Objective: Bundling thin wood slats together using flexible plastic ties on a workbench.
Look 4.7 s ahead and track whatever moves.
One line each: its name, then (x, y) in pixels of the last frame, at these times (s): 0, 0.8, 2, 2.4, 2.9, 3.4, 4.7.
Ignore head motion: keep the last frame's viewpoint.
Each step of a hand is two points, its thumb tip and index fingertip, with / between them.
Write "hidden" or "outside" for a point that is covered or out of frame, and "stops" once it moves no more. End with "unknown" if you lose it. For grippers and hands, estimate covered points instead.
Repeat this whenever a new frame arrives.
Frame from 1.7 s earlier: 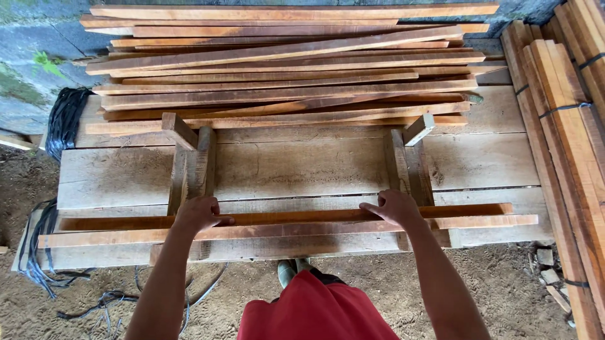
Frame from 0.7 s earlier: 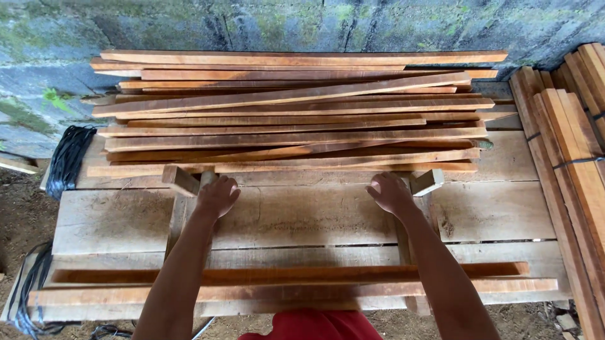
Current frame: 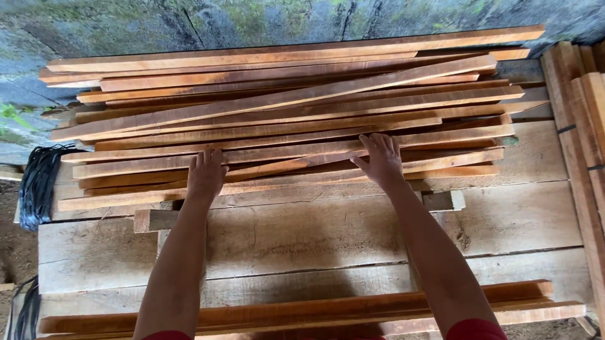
thin golden-brown wood slat: (293, 151) (297, 164) (309, 298) (308, 308) (313, 312) (311, 302) (310, 298)
left hand: (227, 170)/(217, 155) (220, 176)/(211, 161) (236, 320)/(228, 305) (225, 325)/(227, 314) (243, 336)/(240, 326) (269, 328)/(270, 317) (250, 331)/(230, 322)
right hand: (354, 159)/(362, 137) (381, 166)/(386, 155) (381, 320)/(383, 302) (389, 322)/(386, 313) (386, 334)/(388, 325) (380, 334)/(378, 321) (392, 334)/(414, 320)

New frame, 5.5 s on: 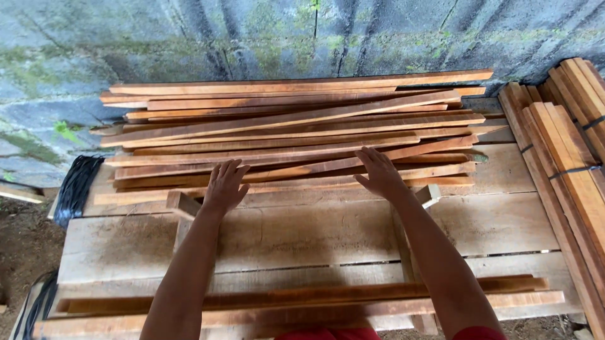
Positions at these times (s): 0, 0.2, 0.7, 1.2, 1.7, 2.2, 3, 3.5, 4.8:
slightly bowed pinkish-brown wood slat: (285, 120) (285, 120) (285, 120) (285, 118) (281, 130) (284, 154) (296, 164) stops
reddish-brown wood slat with saw marks: (303, 131) (303, 131) (303, 131) (303, 131) (303, 131) (303, 131) (303, 136) (309, 177) (288, 298)
left hand: (247, 187)/(247, 168) (247, 169)/(246, 149) (245, 124)/(244, 102) (263, 133)/(253, 122) (260, 145)/(256, 129) (244, 146)/(235, 128) (240, 145)/(234, 121) (237, 189)/(224, 166) (233, 308)/(223, 291)
right hand: (355, 178)/(355, 153) (351, 159)/(351, 137) (349, 115)/(354, 93) (337, 124)/(349, 112) (345, 132)/(349, 121) (350, 140)/(352, 123) (370, 139)/(367, 123) (368, 182)/(387, 164) (363, 308)/(367, 289)

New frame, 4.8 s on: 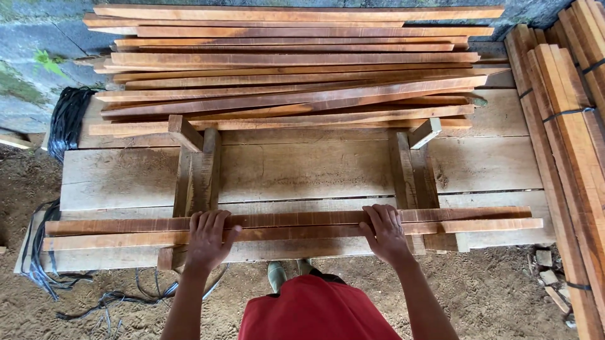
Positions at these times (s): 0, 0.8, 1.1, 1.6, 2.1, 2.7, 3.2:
reddish-brown wood slat with saw marks: (291, 219) (286, 213) (283, 223) stops
left hand: (240, 228)/(229, 214) (247, 224)/(241, 209) (247, 233)/(244, 216) (265, 248)/(241, 218) (279, 239)/(283, 214) (221, 239)/(220, 220) (245, 226)/(237, 222)
right hand: (361, 226)/(365, 210) (378, 217)/(384, 202) (375, 226)/(379, 212) (361, 231)/(374, 211) (329, 243)/(326, 213) (402, 237)/(402, 212) (377, 225)/(384, 219)

